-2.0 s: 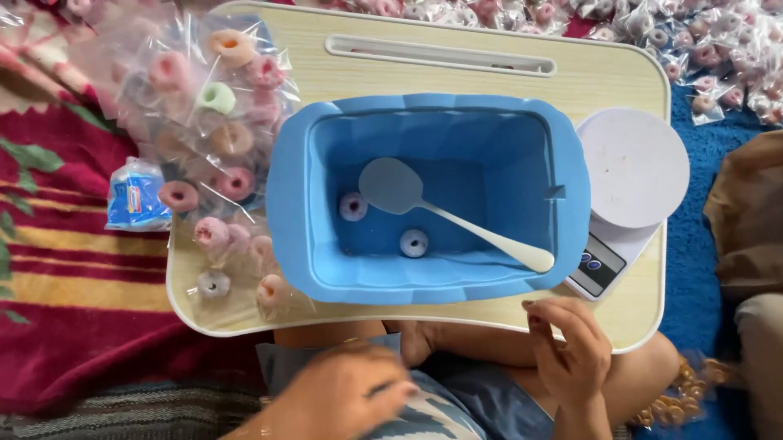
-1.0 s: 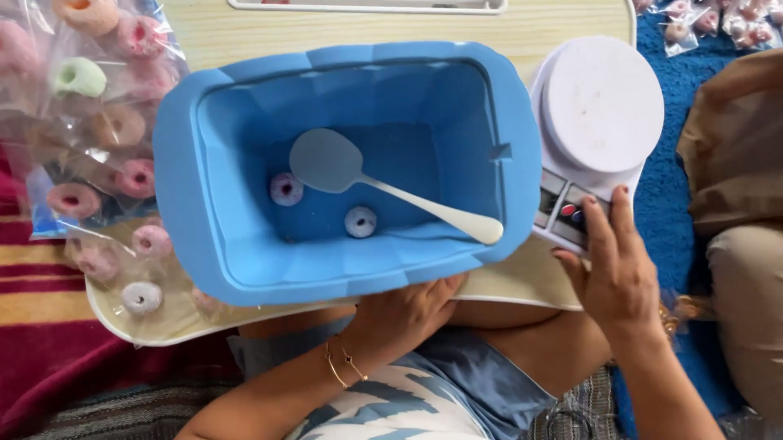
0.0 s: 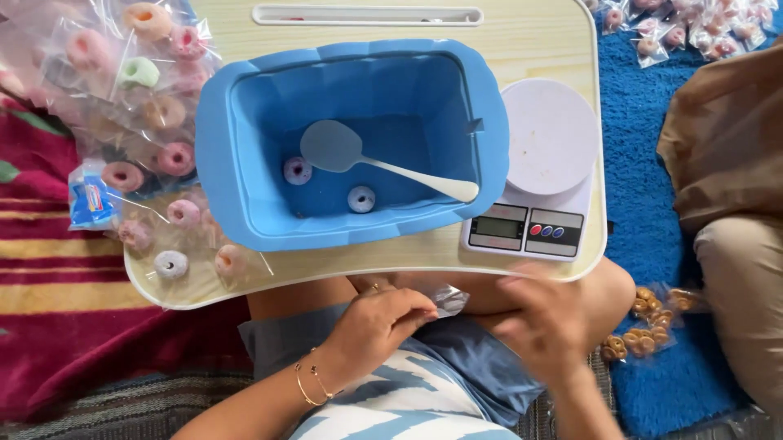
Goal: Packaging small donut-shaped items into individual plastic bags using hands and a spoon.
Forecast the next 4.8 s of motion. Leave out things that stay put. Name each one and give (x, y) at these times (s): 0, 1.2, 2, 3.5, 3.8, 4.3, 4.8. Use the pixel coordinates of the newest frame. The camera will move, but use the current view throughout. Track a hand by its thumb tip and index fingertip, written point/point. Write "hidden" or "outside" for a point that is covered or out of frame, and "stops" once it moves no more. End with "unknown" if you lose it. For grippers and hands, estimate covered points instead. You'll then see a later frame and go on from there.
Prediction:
white plastic spoon: (387, 166) (387, 166) (418, 136) (380, 177) (463, 184) (582, 199) (545, 168)
pale lavender-white mini donut: (361, 198) (361, 198) (361, 198) (302, 206) (361, 201) (459, 187) (406, 145)
small clear zip bag: (443, 301) (385, 300) (152, 225) (220, 230) (253, 197) (359, 153) (375, 160)
left hand: (431, 316)/(433, 311) (383, 326)/(393, 287) (125, 212)/(161, 221) (203, 216)/(246, 220) (211, 183)/(257, 201) (338, 157)/(324, 189) (363, 183)/(370, 187)
right hand: (507, 315)/(519, 272) (419, 275)/(418, 242) (446, 147)/(440, 124) (425, 147)/(415, 189) (547, 158)/(518, 187) (716, 195)/(673, 225) (697, 230)/(634, 216)

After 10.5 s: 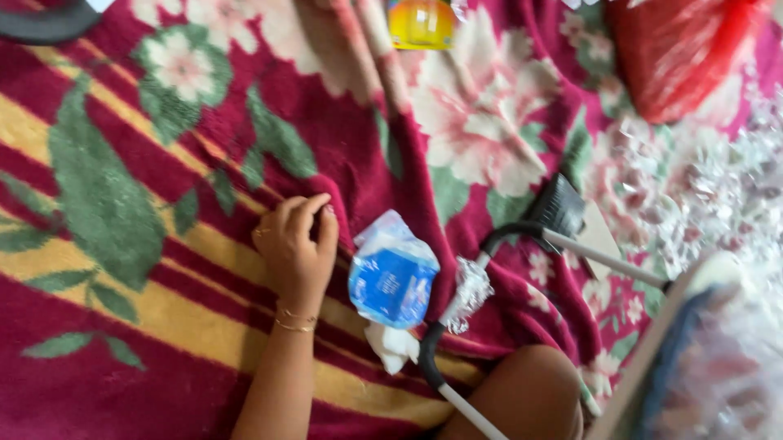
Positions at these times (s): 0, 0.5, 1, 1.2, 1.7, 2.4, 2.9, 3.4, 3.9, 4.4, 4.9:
left hand: (327, 209)/(329, 198) (320, 232)/(318, 220) (371, 438)/(370, 417) outside/(425, 435) outside outside outside outside outside outside outside

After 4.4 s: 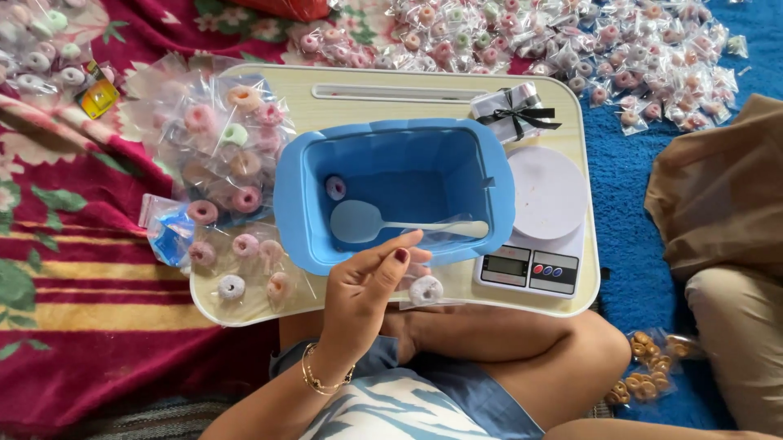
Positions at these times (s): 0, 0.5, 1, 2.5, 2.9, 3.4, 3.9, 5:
pale lavender-white mini donut: (426, 291) (443, 298) (451, 313) (441, 316) (434, 312) (436, 297) hidden (268, 276)
small clear zip bag: (434, 266) (448, 280) (456, 297) (448, 309) (444, 305) (444, 296) (432, 307) (270, 273)
left hand: (402, 254)/(419, 237) (428, 268)/(437, 236) (441, 283)/(455, 260) (427, 278)/(457, 275) (420, 278)/(450, 274) (429, 288)/(448, 280) (453, 314)/(450, 281) (260, 278)/(266, 261)
right hand: (693, 336)/(684, 328) (478, 289)/(480, 250) (483, 274)/(482, 264) (494, 293)/(478, 296) (512, 298)/(483, 301) (468, 290)/(467, 288) (454, 302)/(454, 292) (538, 316)/(523, 306)

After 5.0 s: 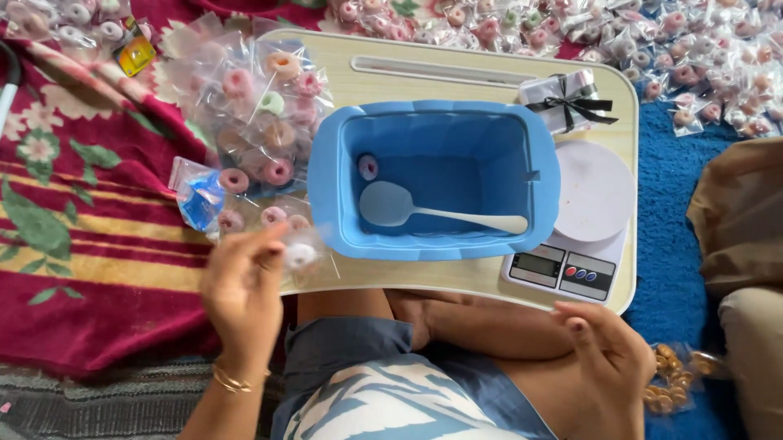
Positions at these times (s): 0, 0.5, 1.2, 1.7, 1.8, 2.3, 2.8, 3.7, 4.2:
blue plastic tub: (433, 181) (433, 181) (433, 181) (430, 138) (430, 132) (435, 126) stops
pale lavender-white mini donut: (300, 254) (295, 218) stops
small clear zip bag: (301, 251) (294, 213) stops
bundle of clear zip bags: (560, 103) (560, 103) (584, 85) (602, 300) (482, 285) (447, 264) (449, 263) (447, 262) (454, 269)
black ribbon: (565, 101) (565, 101) (593, 81) (604, 318) (493, 290) (449, 273) (451, 275) (444, 275) (423, 260)
left hand: (292, 255)/(298, 238) (285, 208)/(264, 180) (346, 286)/(351, 280) (392, 231)/(400, 209) (403, 234)/(402, 210) (448, 306)/(439, 244) (447, 301)/(446, 252) (447, 302)/(430, 265) (384, 254)/(370, 262)
right hand: (570, 322)/(553, 310) (633, 299)/(626, 288) (557, 130)/(593, 79) (570, 309)/(597, 234) (497, 320)/(503, 262) (485, 284)/(482, 261) (461, 315)/(463, 311) (572, 313)/(534, 307) (433, 311)/(474, 247)

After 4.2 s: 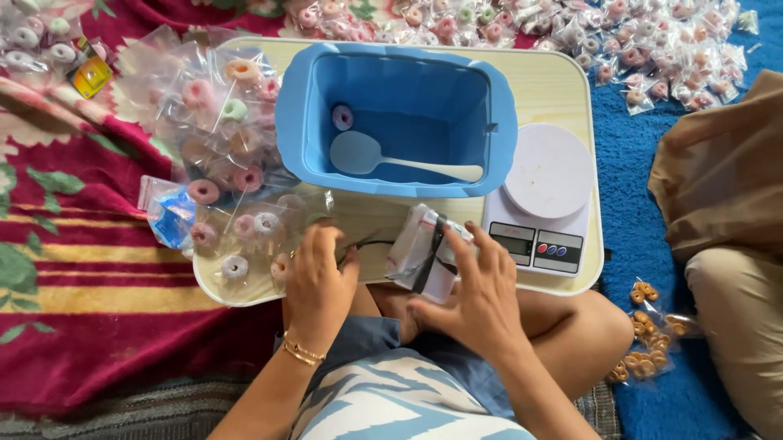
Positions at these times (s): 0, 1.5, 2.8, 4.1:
bundle of clear zip bags: (428, 253) (426, 238) (426, 238) (391, 225)
left hand: (359, 247)/(346, 255) (386, 267)/(379, 240) (396, 270)/(387, 238) (278, 256)/(289, 270)
right hand: (412, 297)/(445, 230) (678, 238)/(620, 226) unknown

